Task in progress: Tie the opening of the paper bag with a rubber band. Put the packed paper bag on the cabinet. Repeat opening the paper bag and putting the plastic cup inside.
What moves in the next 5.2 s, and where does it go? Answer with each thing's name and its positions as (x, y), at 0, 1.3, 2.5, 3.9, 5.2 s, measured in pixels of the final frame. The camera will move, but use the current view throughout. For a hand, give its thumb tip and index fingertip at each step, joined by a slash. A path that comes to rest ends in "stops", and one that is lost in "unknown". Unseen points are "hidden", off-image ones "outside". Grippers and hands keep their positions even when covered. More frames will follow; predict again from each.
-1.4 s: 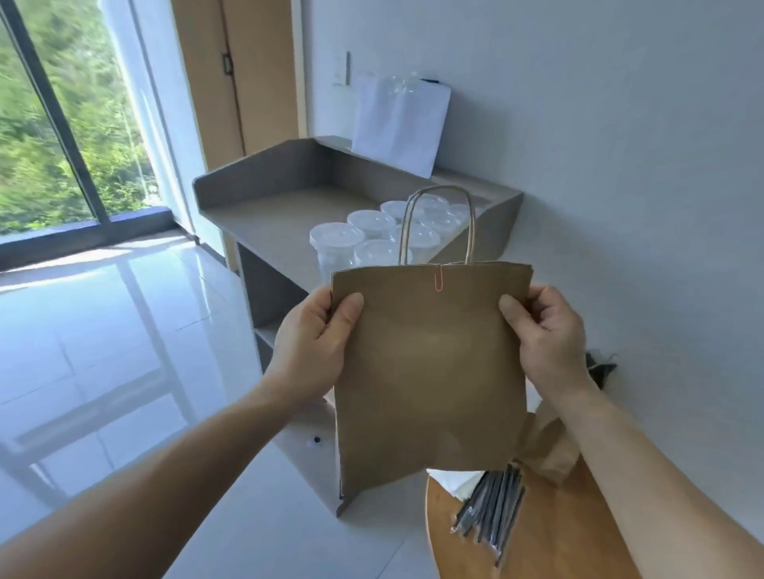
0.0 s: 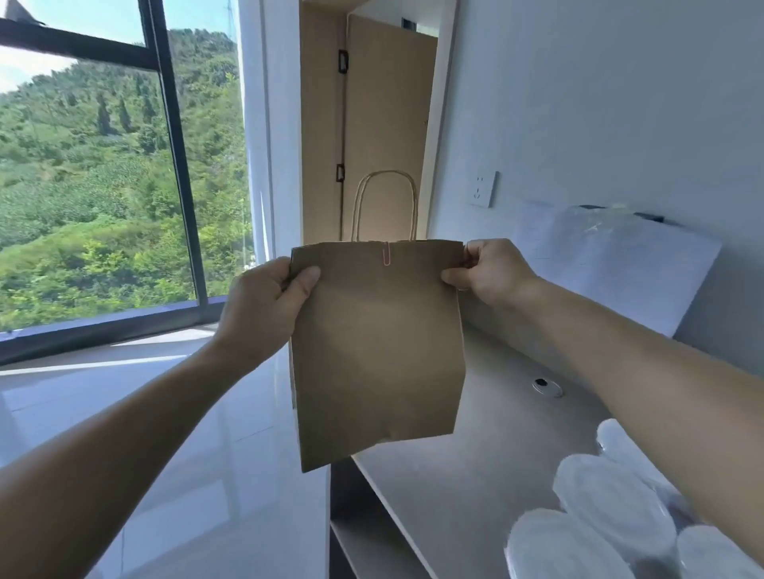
brown paper bag with red clip: (377, 346) (401, 299) (501, 335) stops
left hand: (312, 267)/(305, 287) (393, 277)/(388, 262) outside outside unknown
right hand: (440, 276)/(444, 271) (456, 251)/(456, 254) outside outside unknown

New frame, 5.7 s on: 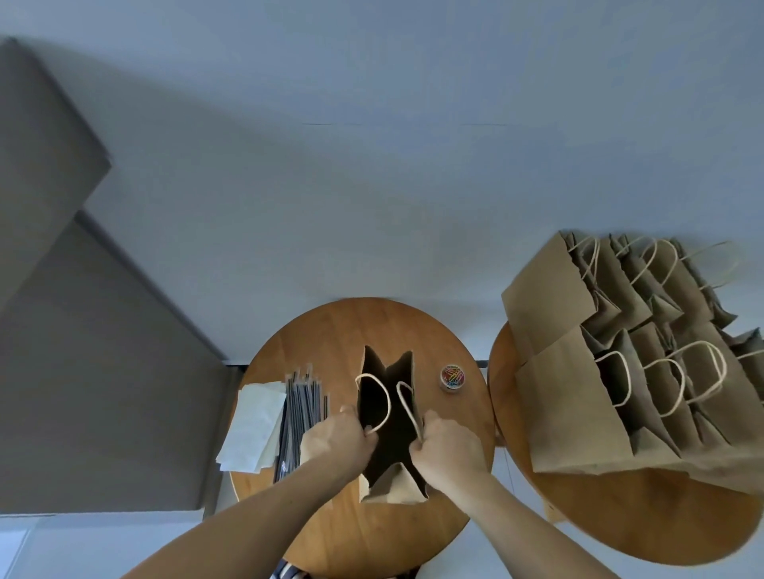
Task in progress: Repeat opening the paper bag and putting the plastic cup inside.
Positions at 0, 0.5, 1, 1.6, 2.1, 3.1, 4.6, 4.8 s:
brown paper bag with handles: (392, 430) (389, 429) (386, 429) (386, 429) hidden hidden (394, 439) (401, 443)
clear lidded plastic cup: outside outside outside outside outside outside (389, 348) (397, 354)
left hand: (369, 423)/(357, 419) (340, 417)/(334, 415) (373, 457)/(360, 359) (234, 266)/(210, 225) outside outside (402, 455)/(371, 444) (375, 423)/(366, 437)
right hand: (409, 432)/(419, 430) (442, 422)/(451, 421) (412, 444)/(426, 400) (311, 294)/(320, 251) outside outside (368, 366)/(391, 302) (380, 378)/(396, 309)

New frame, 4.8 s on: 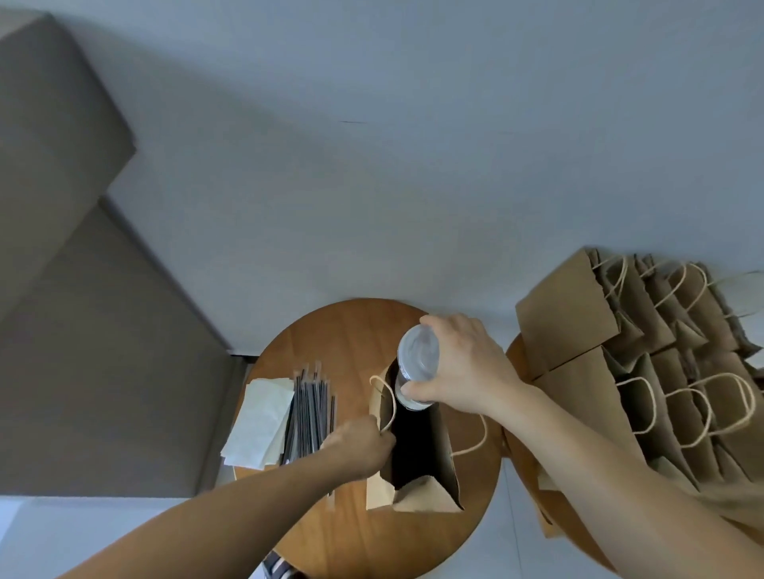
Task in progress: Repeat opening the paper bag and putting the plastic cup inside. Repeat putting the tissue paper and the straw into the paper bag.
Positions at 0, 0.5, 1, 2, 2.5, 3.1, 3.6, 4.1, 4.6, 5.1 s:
brown paper bag with handles: (413, 454) (397, 429) (406, 433) (414, 428) (399, 431) stops
clear lidded plastic cup: (419, 365) (419, 432) (389, 434) (394, 438) stops
wrapped black straw: hidden hidden hidden hidden hidden hidden hidden (310, 428) (335, 447) (342, 448)
left hand: (388, 432)/(377, 445) (358, 429)/(361, 448) (357, 447)/(362, 448) (374, 441)/(365, 443) (339, 342)/(325, 316) (237, 390)/(235, 387) (233, 402)/(233, 401) (249, 392)/(238, 378) (259, 416)/(264, 415) (259, 414)/(263, 414)
right hand: (401, 390)/(420, 319) (419, 472)/(397, 402) (383, 454)/(398, 405) (386, 444)/(386, 409) (378, 334)/(383, 323) (277, 401)/(283, 408) (283, 399)/(291, 410) (265, 399)/(269, 398) (328, 433)/(339, 431) (331, 444)/(341, 444)

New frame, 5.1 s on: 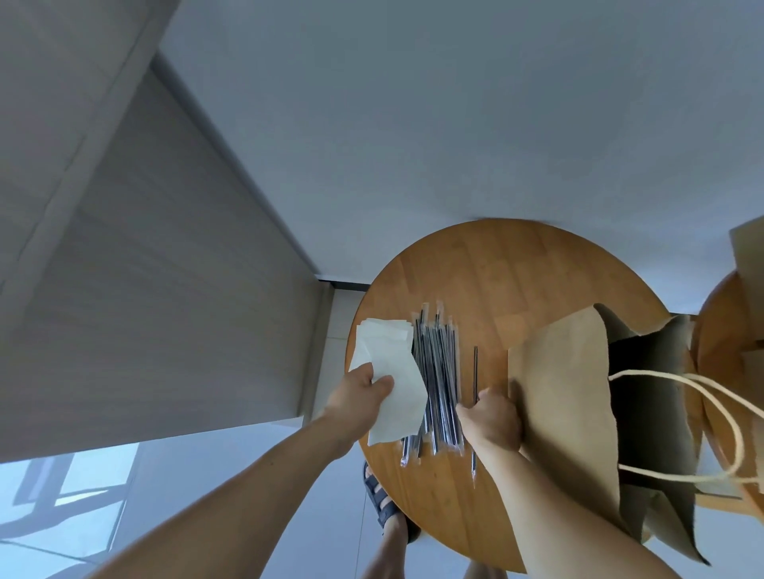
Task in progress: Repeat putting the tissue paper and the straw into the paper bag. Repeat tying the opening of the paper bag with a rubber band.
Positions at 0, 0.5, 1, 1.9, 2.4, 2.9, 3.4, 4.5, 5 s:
brown paper bag with handles: (603, 418) (603, 418) (603, 418) (598, 436) (601, 429) (618, 431) (607, 417) (602, 426) (613, 450)
white tissue sheet: (394, 392) (439, 335) (655, 303) (758, 298) outside (595, 423) (567, 423) hidden hidden
wrapped black straw: (475, 408) (457, 347) (664, 305) outside outside (587, 408) (566, 432) hidden hidden
left hand: (387, 372)/(389, 369) (430, 347)/(452, 336) (651, 289)/(656, 287) (594, 410)/(562, 377) (551, 404)/(555, 415) (534, 434)/(554, 447) (529, 429)/(533, 426) (695, 495)/(642, 436) (596, 446)/(595, 466)
right hand: (463, 403)/(476, 406) (449, 348)/(461, 334) (652, 303)/(700, 236) (750, 296)/(744, 276) outside (615, 445)/(616, 437) (570, 420)/(571, 422) (675, 455)/(634, 474) (712, 393)/(701, 312)

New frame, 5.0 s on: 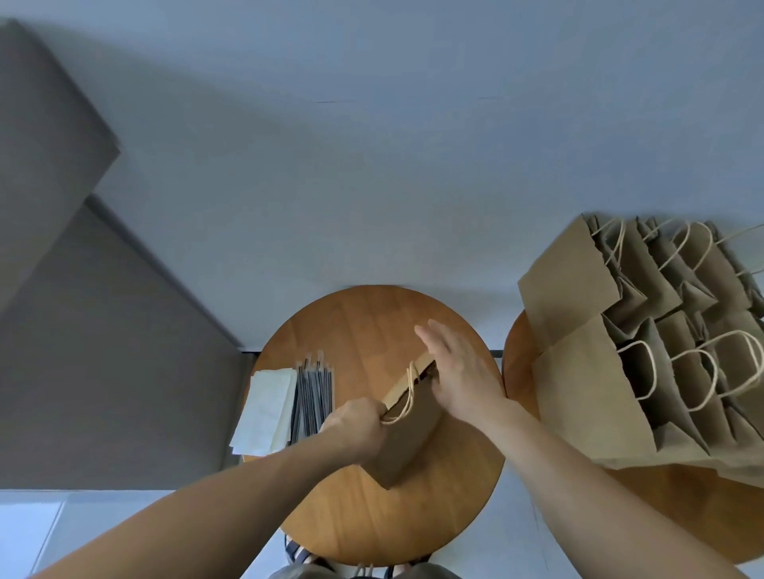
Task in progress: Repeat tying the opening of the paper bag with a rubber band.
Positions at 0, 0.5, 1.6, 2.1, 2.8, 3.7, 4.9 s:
brown paper bag with handles: (406, 430) (405, 430) (415, 401) (417, 406) stops
small orange paper clip: hidden hidden hidden hidden (465, 359) (455, 349) (430, 332)
left hand: (376, 420)/(379, 435) (382, 406)/(388, 395) (398, 370)/(394, 381) (397, 376)/(389, 387) (399, 379)/(394, 390) (403, 383)/(398, 388) (424, 327)/(422, 335)
right hand: (439, 376)/(420, 327) (437, 403)/(455, 408) (476, 357)/(472, 365) (474, 363)/(468, 367) (469, 357)/(469, 358) (456, 346)/(459, 346) (433, 332)/(432, 334)

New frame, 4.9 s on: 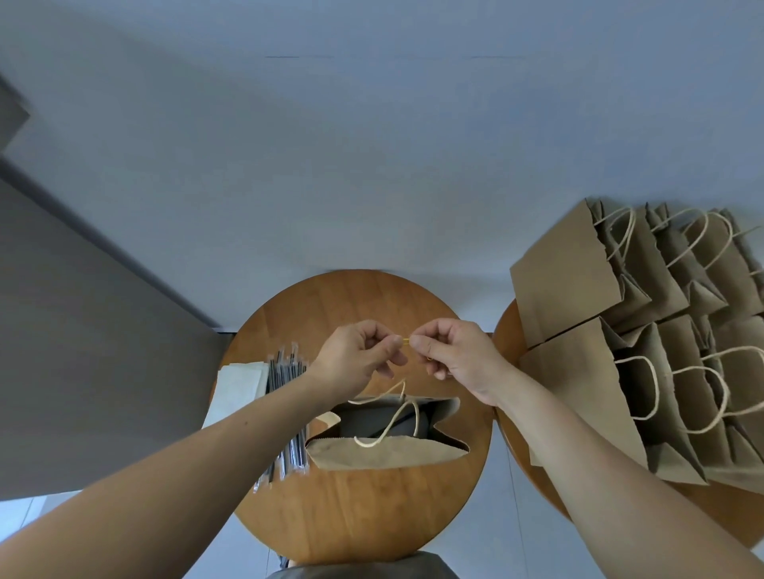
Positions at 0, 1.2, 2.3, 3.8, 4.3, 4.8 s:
brown paper bag with handles: (387, 436) (400, 437) (373, 473) (382, 452) stops
small orange paper clip: (406, 341) (433, 343) (402, 393) (390, 416) stops
left hand: (399, 337)/(397, 346) (377, 428)/(380, 425) (391, 397)/(378, 410) (381, 412)/(372, 411) (379, 405)/(374, 405) (378, 401)/(368, 409)
right hand: (410, 342)/(409, 344) (432, 335)/(433, 331) (398, 379)/(401, 382) (388, 399)/(400, 414) (383, 392)/(394, 401) (383, 406)/(392, 404)

